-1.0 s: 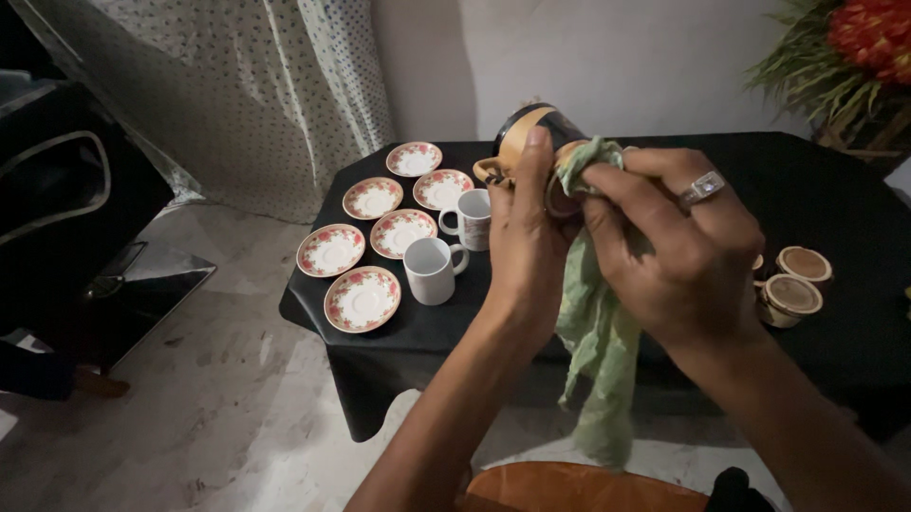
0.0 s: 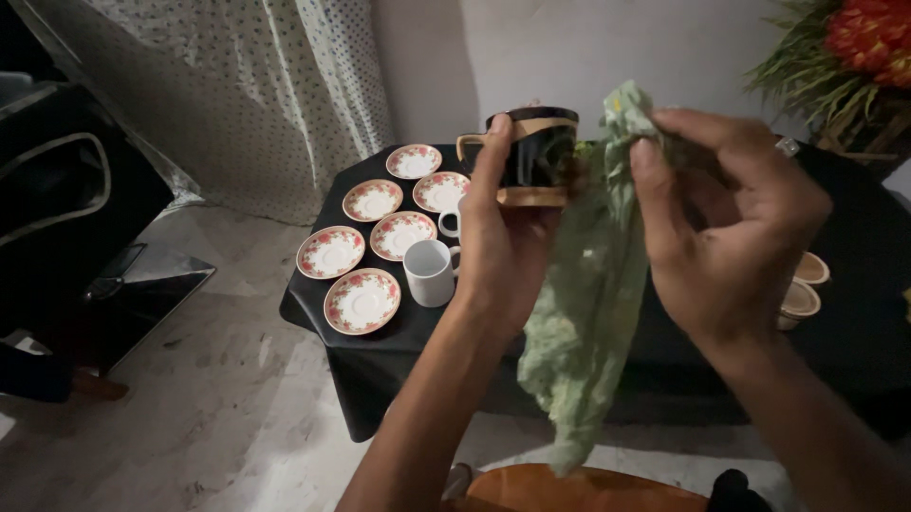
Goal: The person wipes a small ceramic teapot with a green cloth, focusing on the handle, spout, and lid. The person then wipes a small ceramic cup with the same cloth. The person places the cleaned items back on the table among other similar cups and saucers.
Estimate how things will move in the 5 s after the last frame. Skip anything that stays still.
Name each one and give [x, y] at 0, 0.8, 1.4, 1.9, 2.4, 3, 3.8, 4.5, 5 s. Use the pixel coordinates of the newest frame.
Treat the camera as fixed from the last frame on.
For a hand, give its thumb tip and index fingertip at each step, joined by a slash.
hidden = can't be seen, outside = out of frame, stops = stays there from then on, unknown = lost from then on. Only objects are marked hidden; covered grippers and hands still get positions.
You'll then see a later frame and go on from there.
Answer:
black and tan ceramic cup: [532, 156] [527, 157] [537, 167] [567, 173] [552, 161] [554, 162] [555, 156] [555, 152] [543, 151]
green cloth: [587, 284] [572, 305] [585, 279] [606, 258] [580, 288] [582, 280] [582, 293] [579, 281] [570, 286]
left hand: [496, 133]/[535, 129] [495, 121]/[523, 137] [487, 140]/[533, 136] [528, 145]/[552, 121] [530, 139]/[548, 116] [563, 155]/[546, 112] [569, 147]/[530, 105] [559, 157]/[514, 99] [532, 153]/[509, 96]
right hand: [641, 150]/[654, 130] [553, 215]/[558, 193] [644, 153]/[629, 125] [634, 141]/[656, 91] [571, 198]/[575, 173] [588, 167]/[602, 141] [592, 181]/[588, 152] [610, 170]/[652, 127] [589, 203]/[585, 164]

